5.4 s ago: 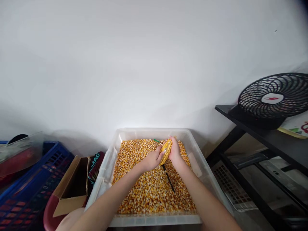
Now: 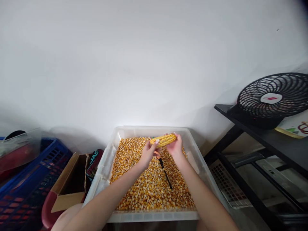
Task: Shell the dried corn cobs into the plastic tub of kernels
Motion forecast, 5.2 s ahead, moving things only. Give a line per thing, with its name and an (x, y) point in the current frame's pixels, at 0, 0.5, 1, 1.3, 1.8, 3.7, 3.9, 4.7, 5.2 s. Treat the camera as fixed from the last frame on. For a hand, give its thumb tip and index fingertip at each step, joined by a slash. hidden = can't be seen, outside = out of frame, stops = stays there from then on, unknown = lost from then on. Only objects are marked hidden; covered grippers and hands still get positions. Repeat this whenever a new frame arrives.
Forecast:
dried yellow corn cob: (163, 140) (145, 137) (150, 140) (150, 143) (147, 147) (148, 152) (148, 152) (149, 154) (151, 156)
left hand: (157, 141)/(157, 142) (140, 130)/(138, 125) (145, 133)/(141, 127) (147, 135)/(142, 125) (140, 132)/(151, 136) (144, 133)/(154, 140) (147, 135)/(153, 140) stops
right hand: (174, 135)/(172, 134) (152, 141)/(150, 141) (148, 145)/(150, 147) (151, 141)/(150, 148) (147, 144)/(143, 145) (146, 146)/(144, 142) unknown

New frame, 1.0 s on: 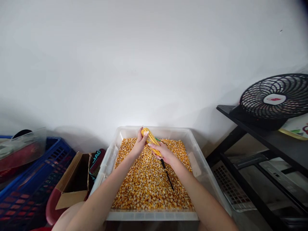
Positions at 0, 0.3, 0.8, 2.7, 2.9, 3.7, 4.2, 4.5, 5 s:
dried yellow corn cob: (152, 141) (152, 143) (149, 147) (150, 152) (150, 152) (151, 154) stops
left hand: (147, 133)/(143, 127) (149, 135)/(144, 126) (142, 132)/(153, 136) (146, 133)/(156, 140) stops
right hand: (150, 145)/(151, 147) (153, 141)/(152, 148) (149, 144)/(145, 145) (148, 146)/(146, 142) unknown

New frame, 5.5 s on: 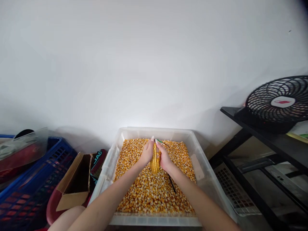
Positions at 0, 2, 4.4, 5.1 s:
dried yellow corn cob: (155, 157) (155, 162) (150, 157) (147, 151)
left hand: (153, 139)/(159, 142) (150, 137)/(156, 141) (145, 135)/(149, 139) (141, 133)/(146, 137)

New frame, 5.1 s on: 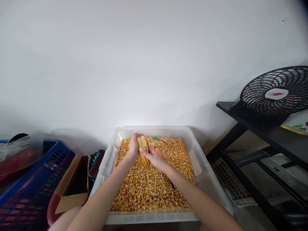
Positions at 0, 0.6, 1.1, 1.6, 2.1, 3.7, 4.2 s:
dried yellow corn cob: (143, 150) (141, 150) (140, 149) (141, 152) (139, 149) (135, 145) (154, 146)
left hand: (137, 132)/(142, 136) (134, 134)/(139, 136) (132, 134)/(138, 135) (136, 137)/(139, 139) (133, 135)/(135, 136) (125, 135)/(129, 135) (155, 143)/(156, 148)
right hand: (141, 150)/(139, 141) (142, 150)/(139, 142) (142, 149)/(139, 145) (143, 149)/(140, 150) (142, 151)/(139, 148) (144, 149)/(140, 147) (163, 134)/(161, 136)

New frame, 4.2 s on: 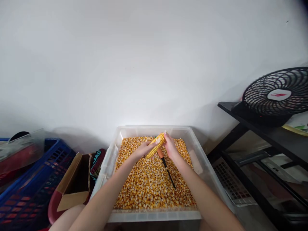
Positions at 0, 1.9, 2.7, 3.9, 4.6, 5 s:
dried yellow corn cob: (155, 146) (150, 142) (150, 146) (152, 147) (147, 149) (146, 152)
left hand: (157, 142)/(157, 147) (146, 133)/(149, 135) (143, 131)/(148, 134) (146, 131)/(150, 133) (144, 131)/(145, 134) (145, 134)/(149, 140)
right hand: (165, 134)/(162, 135) (147, 156)/(146, 148) (146, 156)/(145, 154) (153, 154)/(148, 157) (151, 143)/(147, 149) (161, 144)/(159, 141)

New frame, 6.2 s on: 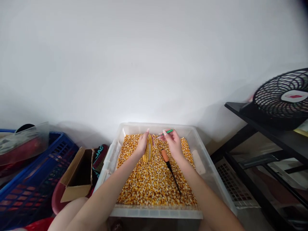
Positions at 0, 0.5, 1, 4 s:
small green-handled tool: (167, 133) (161, 137) (157, 140) (156, 143)
right hand: (164, 133)/(165, 133) (160, 138)/(159, 137) (160, 139)/(156, 140) (154, 143)/(154, 146)

